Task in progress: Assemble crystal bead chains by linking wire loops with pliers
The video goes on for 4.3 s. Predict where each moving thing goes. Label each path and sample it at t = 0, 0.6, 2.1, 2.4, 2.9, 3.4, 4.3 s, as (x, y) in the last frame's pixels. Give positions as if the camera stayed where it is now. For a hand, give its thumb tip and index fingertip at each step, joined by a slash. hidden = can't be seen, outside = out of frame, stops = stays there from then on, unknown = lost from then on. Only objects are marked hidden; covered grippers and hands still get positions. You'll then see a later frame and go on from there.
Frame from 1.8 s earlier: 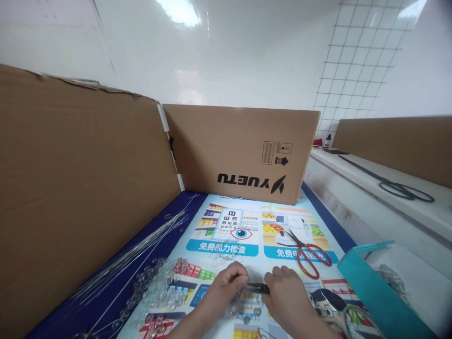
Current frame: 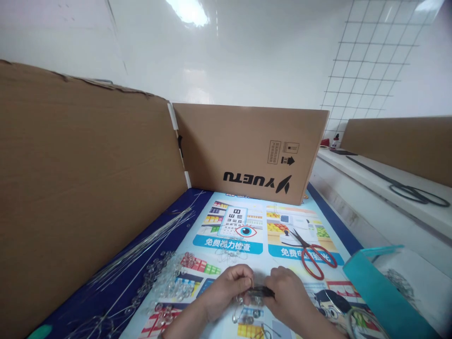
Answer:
black metal pliers: (263, 292) (262, 295) (262, 306) (259, 304) (261, 303) (262, 302) (263, 291)
clear crystal bead chain: (239, 303) (238, 305) (240, 312) (237, 311) (237, 309) (239, 311) (245, 299)
left hand: (251, 280)/(250, 285) (252, 284)/(251, 288) (252, 299)/(252, 301) (251, 294)/(252, 298) (251, 294)/(252, 300) (252, 297)/(252, 304) (253, 281)/(253, 290)
right hand: (269, 295)/(270, 295) (267, 299)/(268, 298) (269, 307)/(269, 310) (269, 306)/(268, 304) (268, 308)/(268, 307) (270, 306)/(268, 305) (273, 293)/(273, 294)

